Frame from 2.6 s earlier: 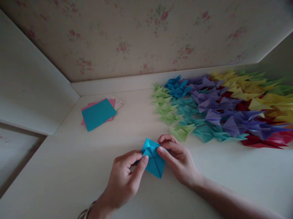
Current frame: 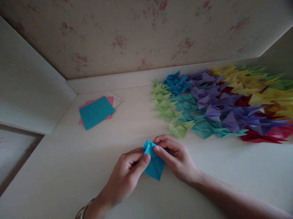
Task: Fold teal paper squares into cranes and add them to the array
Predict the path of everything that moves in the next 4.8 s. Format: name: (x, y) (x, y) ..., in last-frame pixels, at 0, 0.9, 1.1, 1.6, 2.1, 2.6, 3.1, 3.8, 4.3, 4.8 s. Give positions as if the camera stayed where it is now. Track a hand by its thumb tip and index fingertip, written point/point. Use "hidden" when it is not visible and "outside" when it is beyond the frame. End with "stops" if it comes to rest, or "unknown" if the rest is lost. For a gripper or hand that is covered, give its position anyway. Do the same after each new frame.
folded teal origami paper: (153, 160) (155, 159) (154, 160) (151, 168) (148, 163) (149, 163) (149, 164) (153, 163) (153, 157) (149, 170)
left hand: (151, 156)/(154, 168) (148, 155)/(150, 141) (149, 156)/(151, 143) (146, 151)/(149, 150) (141, 146)/(141, 148) (141, 146)/(141, 149) (142, 147)/(142, 149) (144, 146)/(144, 146) (148, 149)/(148, 157) (145, 149)/(144, 158)
right hand: (155, 147)/(154, 155) (154, 147)/(155, 147) (153, 146)/(152, 149) (150, 153)/(148, 155) (154, 146)/(153, 155) (151, 151)/(148, 144) (150, 155)/(147, 143) (150, 157)/(149, 144) (153, 145)/(153, 154) (150, 156)/(160, 167)

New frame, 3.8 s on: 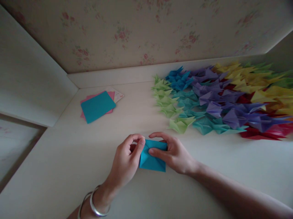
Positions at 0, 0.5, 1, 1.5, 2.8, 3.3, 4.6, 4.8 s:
folded teal origami paper: (153, 156) (153, 150) (149, 162) (144, 155) (149, 154) (150, 155) (147, 147) (147, 147)
left hand: (144, 139)/(144, 139) (148, 142)/(148, 150) (145, 142)/(144, 150) (142, 136)/(141, 143) (149, 149)/(154, 146) (145, 152)/(148, 147) (146, 142)/(146, 135) (145, 141)/(145, 136)
right hand: (150, 150)/(149, 138) (153, 138)/(153, 147) (150, 148)/(160, 160) (160, 141)/(150, 133) (156, 146)/(150, 147) (162, 147)/(157, 146) (154, 143)/(149, 143) (154, 142)/(149, 142)

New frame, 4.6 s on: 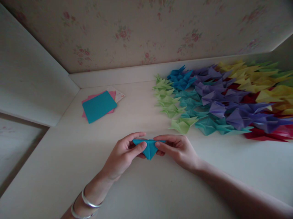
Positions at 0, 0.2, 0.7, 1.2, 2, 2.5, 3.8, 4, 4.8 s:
folded teal origami paper: (149, 148) (149, 148) (148, 148) (150, 148) (150, 149) (151, 153) stops
left hand: (147, 143)/(147, 135) (147, 142)/(147, 136) (146, 144)/(146, 142) (148, 144)/(150, 142) (149, 145)/(149, 141) (151, 149)/(153, 147) (153, 148)/(155, 158) (153, 149)/(154, 157) (150, 147)/(151, 150)
right hand: (156, 144)/(151, 143) (156, 143)/(151, 143) (154, 146)/(149, 144) (154, 145)/(151, 149) (154, 145)/(150, 147) (153, 147)/(151, 152) (154, 145)/(149, 149) (154, 146)/(149, 149) (156, 145)/(150, 144)

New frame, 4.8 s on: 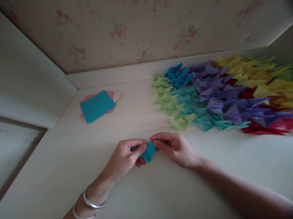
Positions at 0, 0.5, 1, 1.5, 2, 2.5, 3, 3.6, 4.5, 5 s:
folded teal origami paper: (148, 151) (152, 150) (156, 148) (157, 147) (156, 151) (154, 153) (155, 153) (150, 141) (151, 144) (152, 145)
left hand: (149, 145)/(150, 148) (149, 144)/(154, 142) (152, 148)/(156, 138) (149, 146)/(154, 145) (150, 148)/(150, 157) (152, 148)/(153, 155) (154, 150)/(153, 154) (149, 144)/(150, 150) (150, 146)/(156, 137) (153, 149)/(156, 135)
right hand: (154, 142)/(149, 142) (153, 139)/(152, 141) (152, 144)/(150, 135) (153, 143)/(153, 134) (154, 139)/(153, 143) (151, 145)/(150, 139) (154, 138)/(150, 136) (158, 131)/(156, 127) (149, 148)/(152, 145) (153, 144)/(153, 149)

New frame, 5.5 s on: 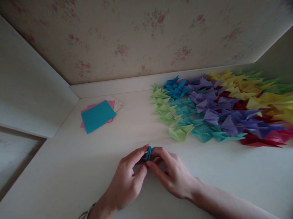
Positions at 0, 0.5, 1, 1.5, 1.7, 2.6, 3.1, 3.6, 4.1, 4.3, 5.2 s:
folded teal origami paper: (149, 154) (142, 163) (146, 162) (156, 162) (158, 165) (160, 171) (152, 167) (151, 158) (151, 168) (154, 161) (150, 158)
left hand: (148, 163)/(154, 145) (142, 165)/(145, 154) (143, 165)/(153, 147) (148, 155)/(151, 149) (149, 157)/(151, 151) (153, 161)/(157, 153) (149, 158)/(149, 152) (150, 157)/(147, 145) (150, 158)/(145, 154) (153, 165)/(152, 160) (144, 153)/(149, 149)
right hand: (150, 164)/(148, 159) (152, 165)/(152, 163) (154, 165)/(147, 155) (158, 161)/(149, 157) (158, 160)/(149, 159) (158, 164)/(151, 161) (160, 164)/(149, 161) (153, 151)/(150, 155) (151, 154)/(149, 160) (155, 148)/(154, 155) (157, 162)/(150, 153)

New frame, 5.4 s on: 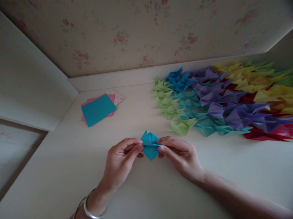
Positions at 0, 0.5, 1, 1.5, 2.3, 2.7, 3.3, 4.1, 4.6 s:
left hand: (143, 145)/(144, 142) (145, 147)/(148, 146) (147, 149)/(150, 146) (144, 146)/(148, 143) (148, 148)/(149, 135) (146, 147)/(145, 135) (145, 144)/(149, 139) (146, 144)/(151, 142) (145, 144)/(146, 135)
right hand: (158, 149)/(155, 153) (159, 146)/(157, 147) (155, 150)/(155, 147) (157, 146)/(156, 147) (158, 140)/(157, 142) (154, 146)/(153, 144) (155, 144)/(152, 143) (158, 142)/(154, 144) (155, 145)/(153, 144)

